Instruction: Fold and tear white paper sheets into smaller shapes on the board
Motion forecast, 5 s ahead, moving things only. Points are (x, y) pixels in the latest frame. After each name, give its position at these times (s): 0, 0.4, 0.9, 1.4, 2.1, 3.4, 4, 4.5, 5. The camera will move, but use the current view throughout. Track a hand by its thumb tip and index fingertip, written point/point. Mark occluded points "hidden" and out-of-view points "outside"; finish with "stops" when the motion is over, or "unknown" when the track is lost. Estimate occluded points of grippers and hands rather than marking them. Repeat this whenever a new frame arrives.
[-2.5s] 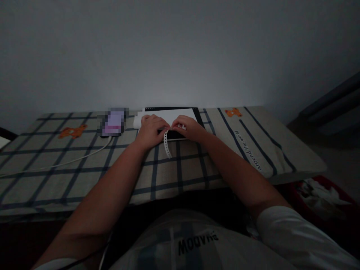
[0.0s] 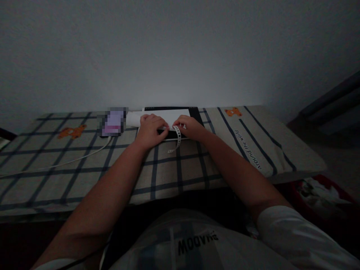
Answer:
perforated white paper strip: (178, 135) (167, 134) (158, 139) (157, 139) (159, 139) (166, 141) (167, 139) (163, 143) (184, 132)

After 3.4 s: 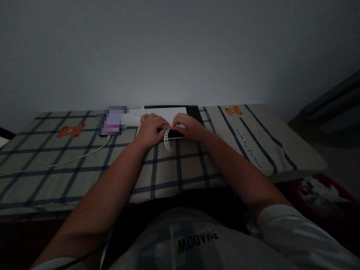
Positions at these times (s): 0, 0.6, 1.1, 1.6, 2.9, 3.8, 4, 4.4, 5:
perforated white paper strip: (166, 140) (166, 138) (162, 142) (184, 131) (158, 141) (169, 148) (160, 146) (161, 148) (161, 149)

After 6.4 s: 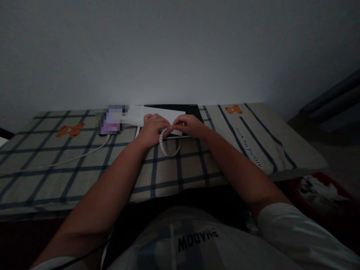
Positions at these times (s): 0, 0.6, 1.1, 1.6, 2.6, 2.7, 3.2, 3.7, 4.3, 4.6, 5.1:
perforated white paper strip: (164, 151) (170, 150) (165, 153) (172, 155) (181, 151) (177, 156) (178, 155) (177, 157) (184, 153) (182, 155) (179, 156)

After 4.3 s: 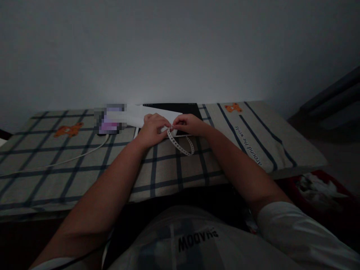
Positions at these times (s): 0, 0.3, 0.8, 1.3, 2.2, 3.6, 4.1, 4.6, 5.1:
white paper sheet: (149, 118) (149, 118) (149, 117) (149, 115) (160, 119) stops
perforated white paper strip: (184, 152) (182, 154) (178, 155) (186, 145) (188, 130) (164, 113) (167, 122) (169, 125) (174, 124)
left hand: (174, 129)/(171, 130) (171, 127)/(170, 128) (174, 128)/(170, 127) (171, 122)/(172, 122) (187, 137)/(194, 134) (155, 102)/(150, 107) (160, 105)/(147, 104) (168, 113)/(160, 110) (170, 117)/(166, 107)
right hand: (172, 128)/(173, 129) (171, 127)/(173, 129) (172, 126)/(174, 126) (178, 111)/(182, 114) (189, 101)/(191, 102) (175, 119)/(177, 121) (174, 116)/(175, 119) (168, 124)/(172, 124) (172, 118)/(175, 121)

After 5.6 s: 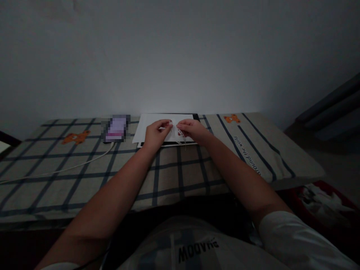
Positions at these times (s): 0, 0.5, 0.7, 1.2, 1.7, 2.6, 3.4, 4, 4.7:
perforated white paper strip: (177, 131) (179, 133) (179, 133) (177, 132) (180, 132) (169, 127) stops
left hand: (172, 126)/(171, 122) (177, 126)/(175, 124) (179, 128)/(176, 124) (172, 123)/(170, 120) (179, 129)/(175, 122) (162, 117)/(160, 116) (160, 116)/(159, 117) stops
right hand: (176, 127)/(178, 129) (175, 127)/(178, 129) (175, 126)/(180, 129) (174, 129)/(177, 130) (174, 125)/(179, 128) (175, 134)/(176, 137) (175, 132)/(174, 134) (173, 135)/(175, 135) (173, 135)/(177, 135)

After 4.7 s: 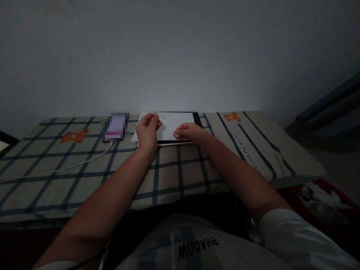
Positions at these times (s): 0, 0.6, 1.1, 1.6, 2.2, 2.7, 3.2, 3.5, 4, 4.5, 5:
left hand: (158, 114)/(156, 115) (159, 114)/(156, 114) (160, 114)/(155, 113) (158, 114)/(155, 115) (158, 117)/(157, 117) (155, 116)/(154, 118) (154, 115)/(153, 117) stops

